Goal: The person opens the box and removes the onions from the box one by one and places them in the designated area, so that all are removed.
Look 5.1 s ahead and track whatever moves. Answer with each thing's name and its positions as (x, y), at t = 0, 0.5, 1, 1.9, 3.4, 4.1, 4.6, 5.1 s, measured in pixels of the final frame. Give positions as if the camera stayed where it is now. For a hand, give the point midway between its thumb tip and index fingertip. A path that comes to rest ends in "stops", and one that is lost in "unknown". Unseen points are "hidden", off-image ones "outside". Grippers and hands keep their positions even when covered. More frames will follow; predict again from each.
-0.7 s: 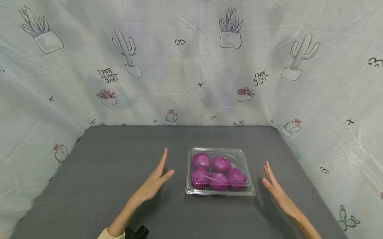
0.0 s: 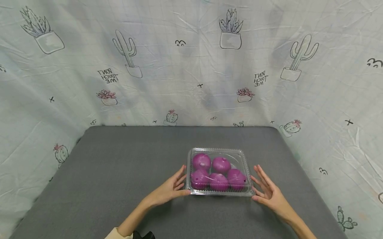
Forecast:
left hand: (185, 177) (187, 182) (188, 183) (193, 182) (192, 176) stops
right hand: (256, 182) (251, 187) (249, 186) (251, 186) (252, 187) (252, 185) (251, 187) (251, 191)

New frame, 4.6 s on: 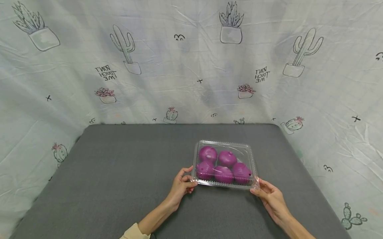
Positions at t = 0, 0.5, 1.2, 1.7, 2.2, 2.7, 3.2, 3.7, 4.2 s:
left hand: (193, 176) (194, 177) (193, 177) (193, 177) (193, 176) (195, 181) (191, 169) (192, 156) (198, 130)
right hand: (253, 186) (252, 189) (255, 185) (255, 184) (254, 185) (254, 186) (255, 185) (253, 191) (255, 194)

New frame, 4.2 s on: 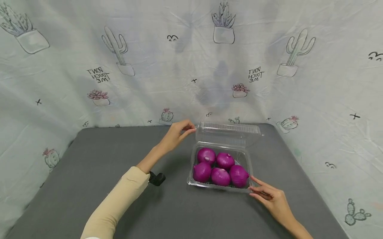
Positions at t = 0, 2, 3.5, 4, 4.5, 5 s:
left hand: (192, 131) (190, 127) (187, 169) (192, 175) (194, 177) (198, 177)
right hand: (251, 195) (256, 200) stops

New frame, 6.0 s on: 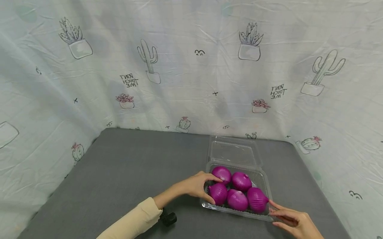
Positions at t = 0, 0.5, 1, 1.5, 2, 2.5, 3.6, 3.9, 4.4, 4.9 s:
purple onion: (218, 194) (217, 195) (216, 184) (212, 172) (207, 170) (204, 168) (190, 166) (189, 172) (190, 166) (190, 156)
left hand: (217, 195) (217, 195) (215, 183) (213, 173) (212, 171) (210, 170) (196, 172) (193, 178) (194, 172) (193, 160)

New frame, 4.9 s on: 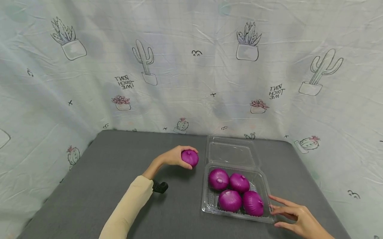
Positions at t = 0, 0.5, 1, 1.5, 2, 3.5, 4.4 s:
purple onion: (189, 158) (187, 148) (189, 143) (190, 145) (189, 145) (186, 145) (186, 145)
left hand: (192, 161) (190, 150) (192, 145) (192, 147) (191, 147) (187, 146) (182, 145)

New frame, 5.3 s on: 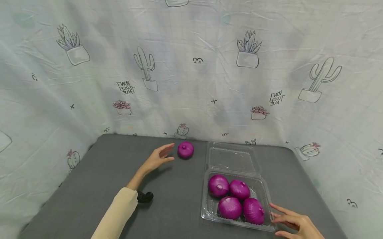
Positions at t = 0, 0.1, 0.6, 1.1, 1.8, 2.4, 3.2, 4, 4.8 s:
purple onion: (218, 186) (218, 186) (218, 186) (218, 186) (218, 186) (218, 186) (218, 186) (219, 188) (221, 176)
left hand: (171, 152) (172, 154) (179, 165) (187, 176) (202, 185) (209, 188) (220, 181) (220, 189) (225, 181)

